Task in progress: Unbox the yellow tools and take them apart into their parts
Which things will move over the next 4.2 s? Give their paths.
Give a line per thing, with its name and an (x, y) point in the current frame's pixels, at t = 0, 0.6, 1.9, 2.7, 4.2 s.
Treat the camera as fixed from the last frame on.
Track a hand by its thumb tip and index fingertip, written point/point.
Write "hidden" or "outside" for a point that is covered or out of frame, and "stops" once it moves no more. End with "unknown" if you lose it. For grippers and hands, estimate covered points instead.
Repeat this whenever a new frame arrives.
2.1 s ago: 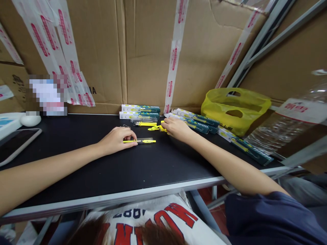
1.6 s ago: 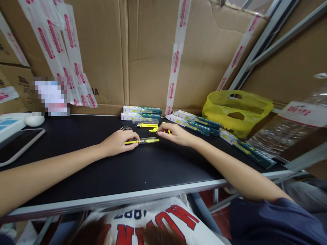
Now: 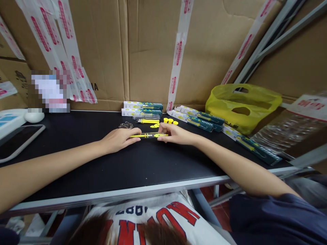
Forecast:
clear plastic tube: (151, 135) (152, 134) (176, 111) (146, 114) (147, 117)
right hand: (158, 140)/(162, 137) (161, 139)/(164, 135) (183, 103)/(182, 104) (151, 114)/(150, 112) (158, 128)/(160, 131)

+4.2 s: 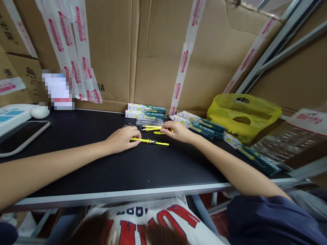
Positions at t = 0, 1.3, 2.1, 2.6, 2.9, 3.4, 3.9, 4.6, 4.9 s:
yellow flat tip piece: (162, 144) (154, 140) (150, 143) (154, 146) (154, 147) (152, 141) (148, 141) (148, 143) (149, 144)
metal wire hook: (153, 142) (146, 140) (144, 142) (144, 143) (146, 144) (143, 140) (143, 140) stops
left hand: (141, 141)/(139, 142) (143, 142)/(146, 139) (143, 144)/(143, 144) (143, 145)/(143, 145) (144, 145)/(146, 145) (144, 142)/(143, 143) (142, 142)/(141, 143) (143, 144)/(142, 145) (143, 145)/(142, 146)
right hand: (161, 131)/(163, 135) (152, 142)/(153, 143) (149, 145)/(153, 147) (149, 144)/(152, 147) (150, 144)/(153, 148) (148, 146)/(151, 142) (149, 144)/(153, 145) (149, 143)/(152, 148) (150, 144)/(152, 149)

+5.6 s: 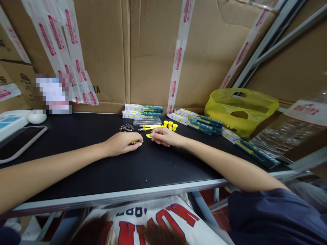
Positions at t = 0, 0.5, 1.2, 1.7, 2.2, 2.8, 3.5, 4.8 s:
yellow plastic rod: (133, 143) (134, 142) (134, 141) (135, 140) (140, 135) (135, 136) (137, 138) (140, 145)
yellow flat tip piece: (150, 136) (165, 127) hidden hidden hidden hidden hidden hidden
metal wire hook: (141, 143) (140, 142) (144, 143) (149, 139) (149, 146) (149, 142) stops
yellow end cap: hidden hidden hidden hidden (133, 124) (144, 133) (131, 140) hidden
left hand: (141, 144)/(140, 145) (140, 144)/(142, 143) (137, 145)/(142, 139) (139, 142)/(143, 135) (134, 132)/(139, 129) (136, 139)/(142, 131) (140, 140)/(142, 139) (139, 147)/(151, 138)
right hand: (149, 135)/(154, 140) (166, 127)/(167, 128) (155, 133)/(159, 134) (147, 141)/(149, 141) (148, 155)/(151, 145) (148, 139)/(144, 132) (144, 149)/(146, 148) (144, 152)/(149, 149)

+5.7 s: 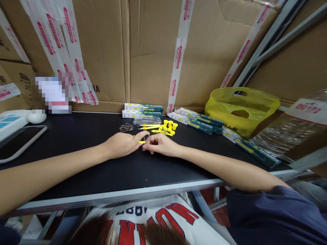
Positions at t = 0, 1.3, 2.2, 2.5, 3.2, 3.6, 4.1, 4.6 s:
yellow plastic rod: (141, 142) (140, 135) (140, 139) (141, 139) (141, 140) (139, 139) (141, 139) (141, 137)
metal wire hook: (146, 138) (145, 131) (144, 134) (145, 135) (146, 141) (146, 135) (147, 133) (148, 133)
left hand: (140, 143)/(145, 134) (140, 136)/(142, 127) (140, 139)/(140, 142) (140, 140)/(141, 140) (141, 142)/(148, 130) (141, 142)/(147, 129) stops
right hand: (141, 150)/(147, 152) (141, 136)/(145, 145) (143, 138)/(145, 147) (142, 138)/(146, 148) (144, 135)/(144, 152) (142, 139)/(144, 150) stops

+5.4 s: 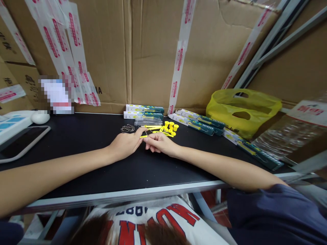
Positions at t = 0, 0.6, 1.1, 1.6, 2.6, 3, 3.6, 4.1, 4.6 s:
yellow plastic rod: (143, 137) (134, 129) (129, 123) (126, 125) (144, 128) (139, 133) (139, 135) (144, 133) (145, 135)
metal wire hook: (149, 133) (143, 140) (143, 132) hidden hidden hidden hidden hidden hidden
yellow end cap: hidden (137, 128) (132, 120) (133, 120) (138, 130) (142, 132) (147, 135) (162, 131) (175, 129)
left hand: (141, 138)/(142, 131) (135, 131)/(134, 131) (131, 124)/(133, 121) (131, 124)/(134, 119) (137, 134)/(137, 125) (139, 136)/(140, 133) stops
right hand: (142, 139)/(148, 149) (139, 151)/(146, 159) (142, 138)/(150, 139) (130, 125)/(136, 125) (150, 123)/(154, 125) (147, 130)/(151, 130) (144, 140)/(148, 135) (160, 134)/(159, 130) (178, 135)/(180, 132)

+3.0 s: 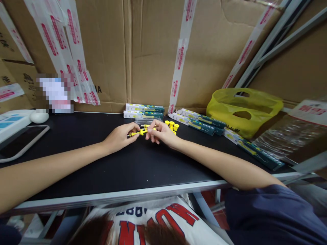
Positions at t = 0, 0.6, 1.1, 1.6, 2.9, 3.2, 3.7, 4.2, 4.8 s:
yellow plastic rod: (139, 133) (139, 135) (144, 132) (145, 135) (151, 127) stops
yellow end cap: (142, 132) (147, 135) (162, 130) (175, 128) hidden hidden hidden hidden hidden
left hand: (139, 135)/(140, 132) (140, 137)/(142, 136) (139, 134)/(141, 133) (139, 135)/(141, 134) (151, 127)/(148, 125) stops
right hand: (147, 130)/(151, 130) (145, 140)/(148, 135) (160, 134)/(159, 130) (178, 135)/(180, 132) (173, 130)/(175, 126) (174, 127)/(176, 124) (172, 127)/(174, 124) (167, 118)/(170, 119) (164, 122)/(167, 123)

